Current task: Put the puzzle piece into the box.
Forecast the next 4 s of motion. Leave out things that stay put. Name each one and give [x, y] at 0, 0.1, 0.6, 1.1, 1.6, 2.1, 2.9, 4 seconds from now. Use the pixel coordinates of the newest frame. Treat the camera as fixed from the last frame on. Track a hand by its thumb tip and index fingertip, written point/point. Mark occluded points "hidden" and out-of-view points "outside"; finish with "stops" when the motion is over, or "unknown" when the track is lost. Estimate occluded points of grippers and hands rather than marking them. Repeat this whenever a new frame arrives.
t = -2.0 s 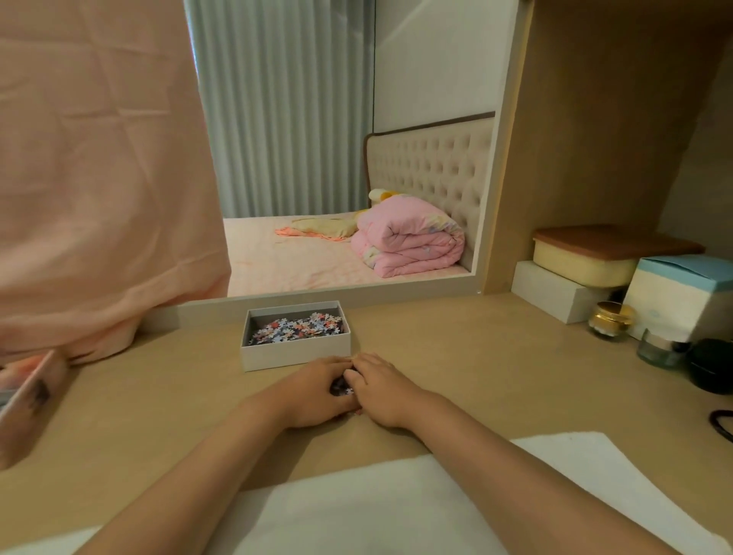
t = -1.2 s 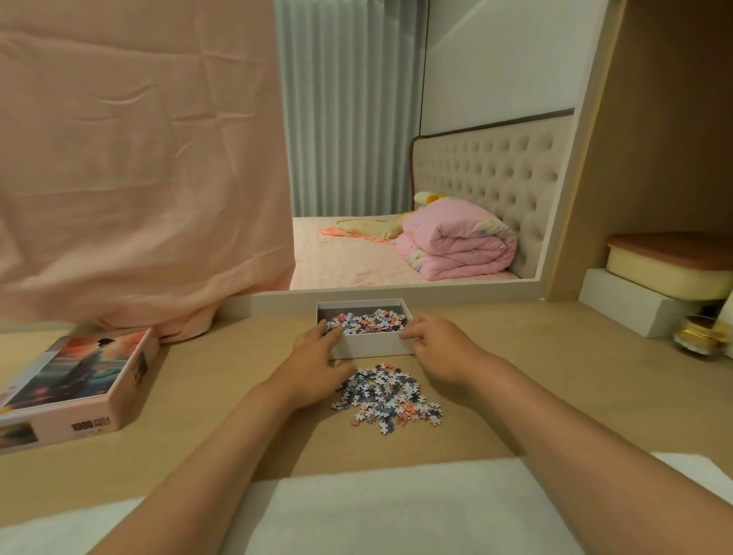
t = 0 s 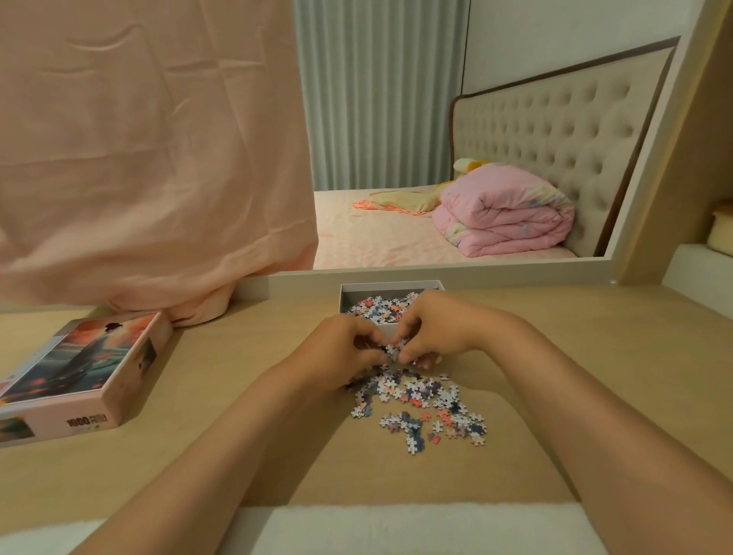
loose jigsaw puzzle pieces: [393, 355] [392, 328] [415, 404] [415, 404] [417, 399] [405, 390] [394, 322] [404, 396]
left hand: [388, 356]/[390, 351] [388, 335]/[391, 332] [380, 297]/[387, 292] [388, 337]/[392, 297] [407, 387]/[401, 344] [396, 399]/[391, 347] [398, 336]/[388, 325] [402, 334]/[399, 325]
right hand: [401, 360]/[395, 349] [401, 338]/[396, 330] [408, 303]/[403, 282] [403, 321]/[389, 310] [443, 425]/[401, 360] [416, 404]/[403, 358] [398, 342]/[399, 326] [418, 337]/[403, 340]

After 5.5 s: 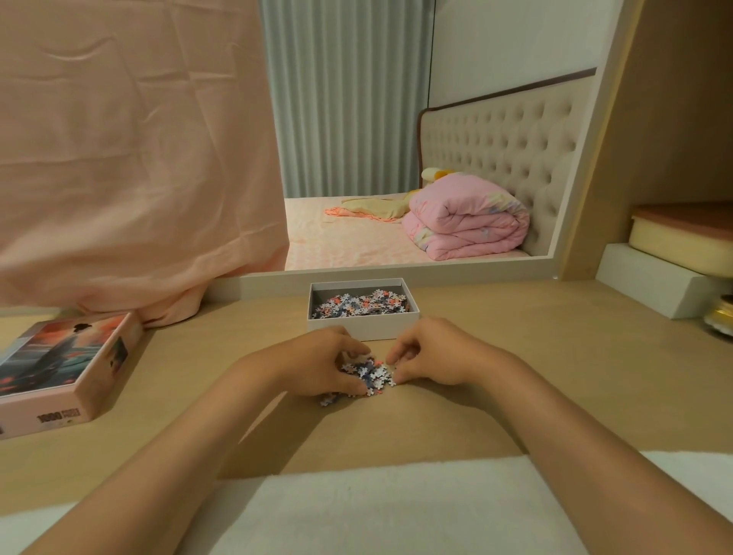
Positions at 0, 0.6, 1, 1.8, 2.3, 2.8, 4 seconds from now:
loose jigsaw puzzle pieces: [370, 375] [362, 374] [360, 368] [352, 290] [362, 382] stops
left hand: [371, 388]/[373, 344] [358, 400]/[352, 355] [360, 377]/[359, 361] [348, 289]/[350, 281] [342, 304]/[349, 308] [348, 318]/[345, 292] [336, 401]/[335, 378]
right hand: [392, 380]/[387, 367] [362, 397]/[386, 378] [361, 377]/[359, 363] [358, 283]/[355, 276] [355, 305]/[342, 306] [350, 304]/[348, 293] [381, 355]/[355, 366]

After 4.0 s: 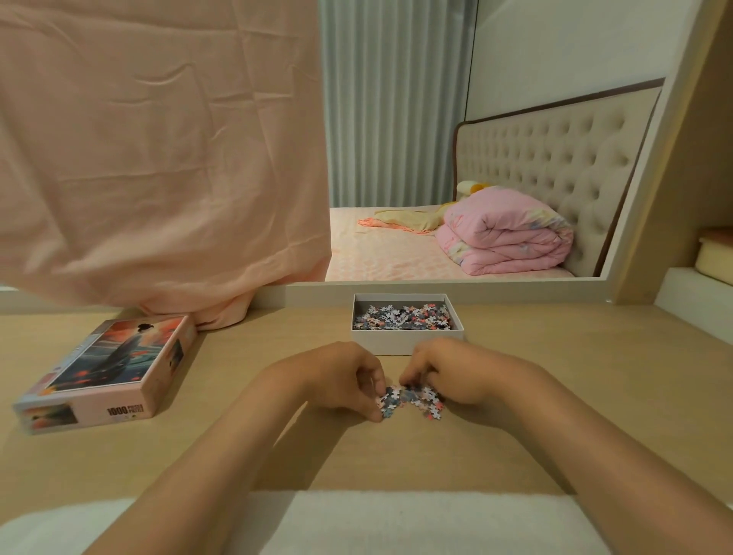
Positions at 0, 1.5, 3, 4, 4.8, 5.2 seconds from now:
loose jigsaw puzzle pieces: [408, 400] [404, 373] [412, 392] [407, 387] [406, 378] [396, 305]
left hand: [383, 418]/[381, 394] [407, 384]/[401, 374] [416, 405]/[409, 365] [405, 401]/[409, 373] [402, 385]/[401, 373] [393, 309]/[395, 305]
right hand: [426, 373]/[400, 382] [410, 387]/[409, 376] [423, 363]/[406, 375] [411, 403]/[406, 382] [409, 387]/[411, 383] [402, 309]/[402, 308]

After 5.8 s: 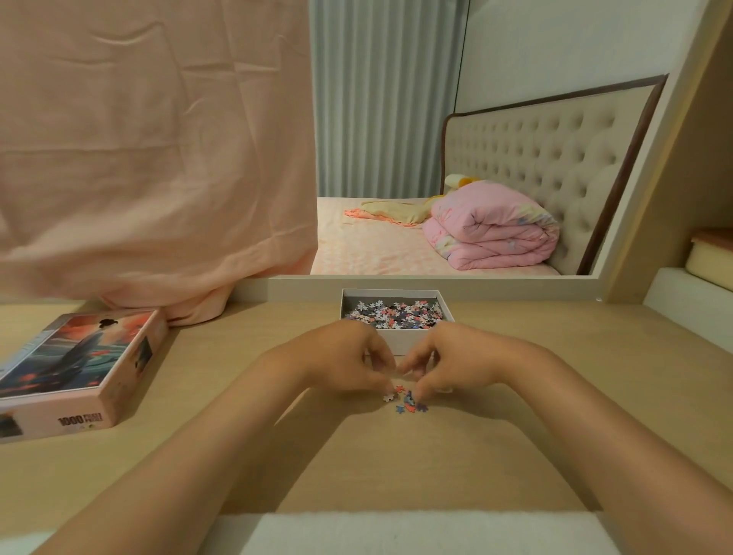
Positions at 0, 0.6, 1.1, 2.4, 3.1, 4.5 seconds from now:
loose jigsaw puzzle pieces: [405, 400] [402, 396] [401, 394] [387, 308] [379, 392] [385, 331]
left hand: [394, 386]/[395, 367] [407, 410]/[401, 382] [400, 401]/[402, 385] [378, 304]/[386, 306] [377, 397]/[379, 385] [380, 343]/[376, 306]
right hand: [412, 397]/[399, 375] [410, 405]/[402, 385] [403, 406]/[404, 388] [394, 305]/[386, 307] [383, 393]/[384, 386] [398, 350]/[387, 312]

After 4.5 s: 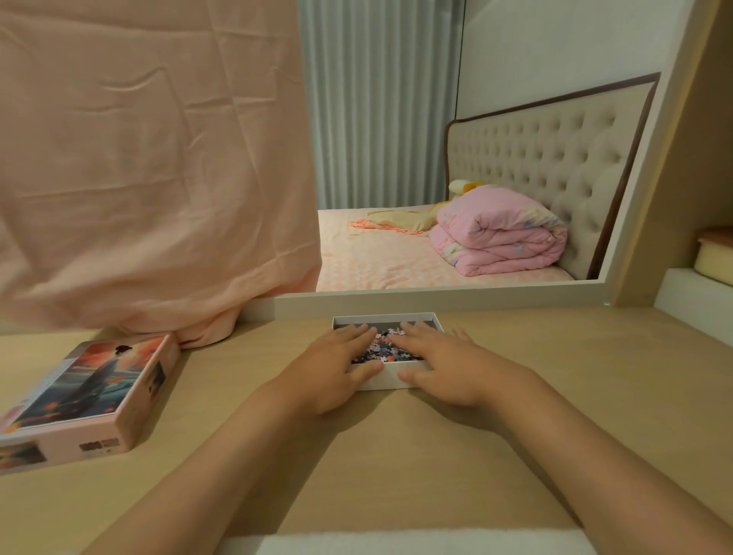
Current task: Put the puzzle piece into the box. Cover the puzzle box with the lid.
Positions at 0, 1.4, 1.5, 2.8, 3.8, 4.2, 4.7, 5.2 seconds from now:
pink illustrated puzzle box lid: [89, 394] [206, 373] [213, 365] [394, 331] [393, 343] [393, 349] [393, 350] [387, 318]
left hand: [380, 359]/[376, 322] [210, 394]/[187, 353] [213, 386]/[187, 339] [380, 341]/[356, 303] [381, 329]/[372, 305] [382, 336]/[371, 309] [363, 368]/[348, 324] [364, 331]/[350, 306]
right hand: [399, 366]/[387, 327] [253, 391]/[250, 353] [259, 385]/[255, 345] [432, 346]/[426, 318] [409, 325]/[411, 302] [409, 334]/[411, 310] [423, 370]/[431, 309] [418, 336]/[423, 294]

